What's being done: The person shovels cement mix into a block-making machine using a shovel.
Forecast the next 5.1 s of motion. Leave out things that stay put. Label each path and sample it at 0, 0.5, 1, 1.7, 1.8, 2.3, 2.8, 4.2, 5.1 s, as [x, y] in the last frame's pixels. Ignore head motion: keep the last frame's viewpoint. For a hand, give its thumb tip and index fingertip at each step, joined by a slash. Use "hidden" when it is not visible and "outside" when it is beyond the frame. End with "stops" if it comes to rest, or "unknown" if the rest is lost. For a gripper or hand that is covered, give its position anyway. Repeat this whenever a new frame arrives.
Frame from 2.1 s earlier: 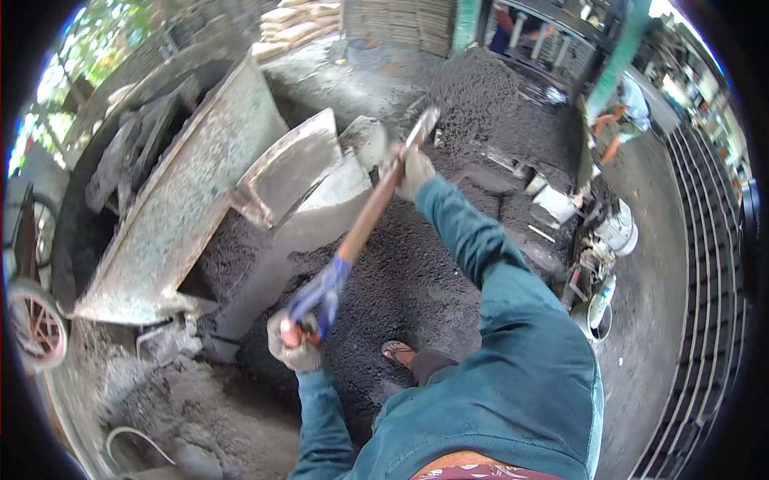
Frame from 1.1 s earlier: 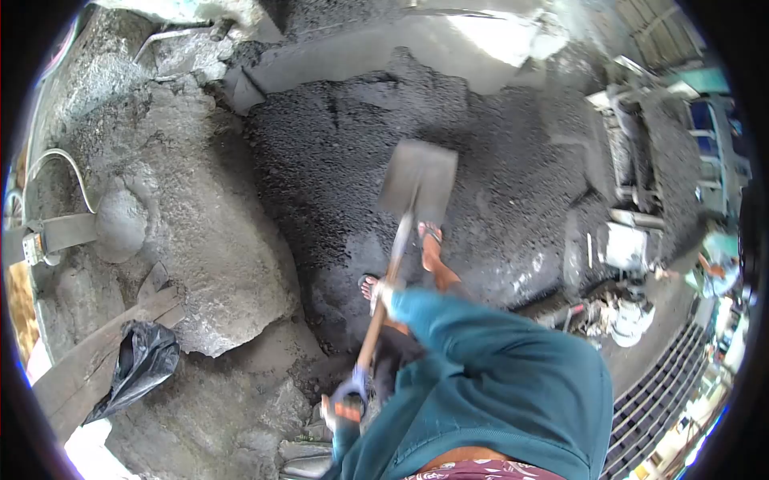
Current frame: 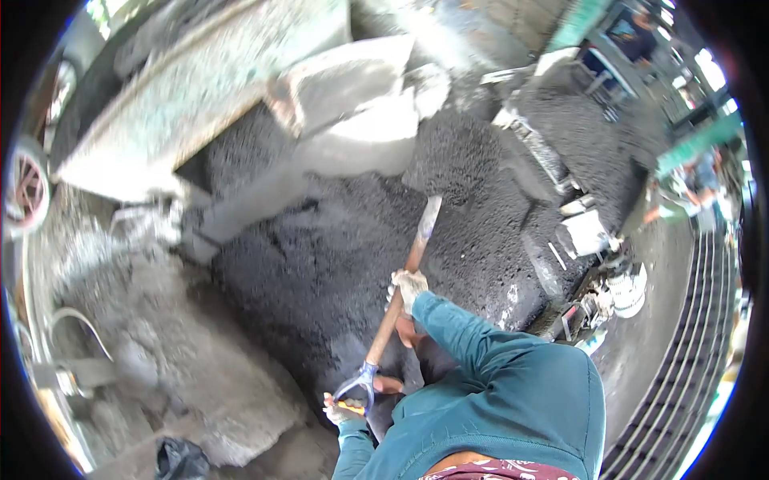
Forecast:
shovel with wooden shaft and blue D-handle: [408, 274] [580, 123] [581, 225] [484, 352] [493, 345] [525, 262] [531, 200] [546, 219] [463, 339]
left hand: [321, 395]/[337, 400] [560, 224]/[540, 185] [411, 355]/[410, 343] [478, 320]/[478, 326] [481, 312]/[481, 317] [516, 234]/[516, 237] [522, 184]/[521, 187] [545, 236]/[547, 241] [450, 340]/[447, 346]
right hand: [394, 277]/[399, 276] [593, 93]/[589, 92] [549, 241]/[554, 234] [499, 379]/[504, 364] [516, 386]/[521, 373] [567, 346]/[569, 342] [552, 224]/[551, 225] [586, 258]/[586, 259] [440, 414]/[437, 414]

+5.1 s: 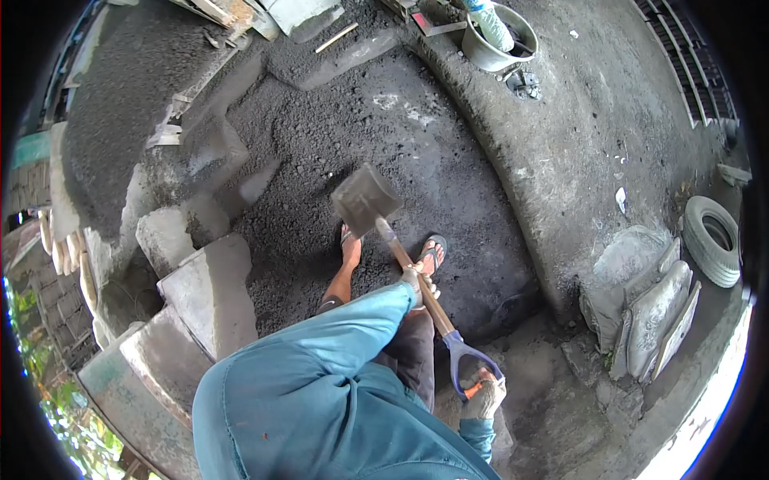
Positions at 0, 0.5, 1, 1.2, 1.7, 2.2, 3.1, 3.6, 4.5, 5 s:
shovel with wooden shaft and blue D-handle: [411, 271] [297, 154] [315, 156] [324, 176] [384, 252] [406, 317] [144, 217] [245, 225] [104, 262] [206, 341]
left hand: [418, 259]/[423, 273] [271, 186]/[280, 190] [290, 241]/[292, 250] [315, 200]/[324, 214] [383, 233]/[383, 238] [430, 313]/[427, 314] [74, 181]/[91, 189] [140, 221]/[146, 211] [58, 172]/[65, 181] [180, 291]/[198, 281]
right hand: [484, 368]/[483, 369] [328, 204]/[331, 202] [357, 212]/[360, 209] [369, 245]/[372, 242] [453, 334]/[455, 337] [478, 340]/[477, 345] [420, 355]/[416, 334] [575, 374]/[558, 366] [459, 436]/[449, 416] outside/[532, 469]

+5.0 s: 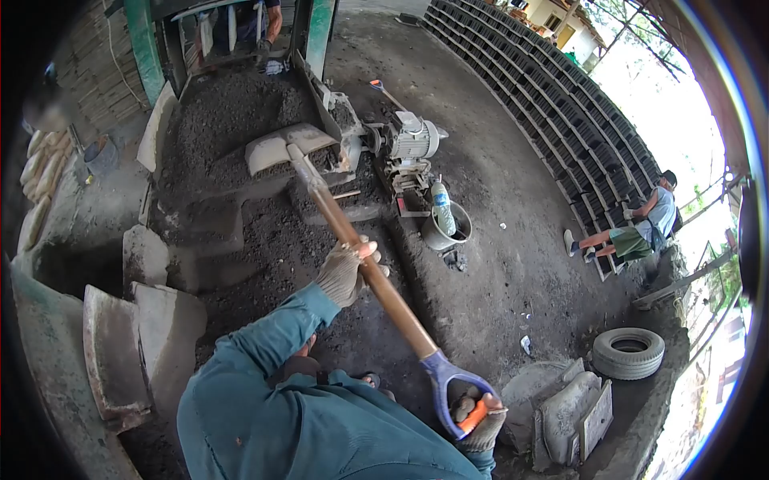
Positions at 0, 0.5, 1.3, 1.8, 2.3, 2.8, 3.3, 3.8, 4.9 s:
shovel with wooden shaft and blue D-handle: [358, 254] [303, 169] [378, 300] [312, 200] [351, 193] [292, 150] [374, 312] [361, 274] [332, 226]
left hand: [365, 235]/[364, 239] [296, 134]/[296, 139] [384, 270]/[385, 271] [292, 140]/[300, 151] [290, 187]/[344, 186] [237, 127]/[254, 129] [346, 281]/[349, 288] [360, 278]/[359, 281] [330, 231]/[328, 231]
right hand: [493, 394]/[477, 391] [382, 255]/[375, 256] [498, 428]/[493, 423] [425, 343]/[424, 336] [624, 91]/[658, 80] [452, 183]/[458, 173] [506, 345]/[506, 339] [403, 323]/[401, 326] [355, 258]/[356, 259]

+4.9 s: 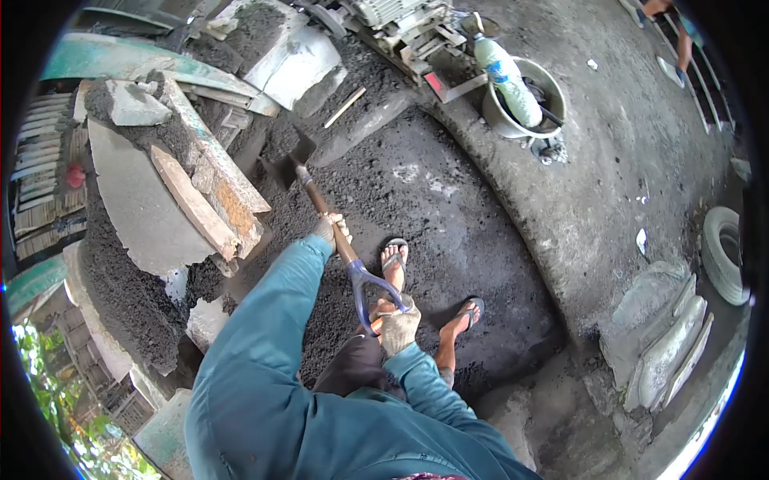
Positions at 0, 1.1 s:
shovel with wooden shaft and blue D-handle: [334, 232] [376, 384]
left hand: [342, 213]/[338, 218] [343, 389]/[349, 392]
right hand: [386, 301]/[390, 298] [557, 320]/[559, 319]

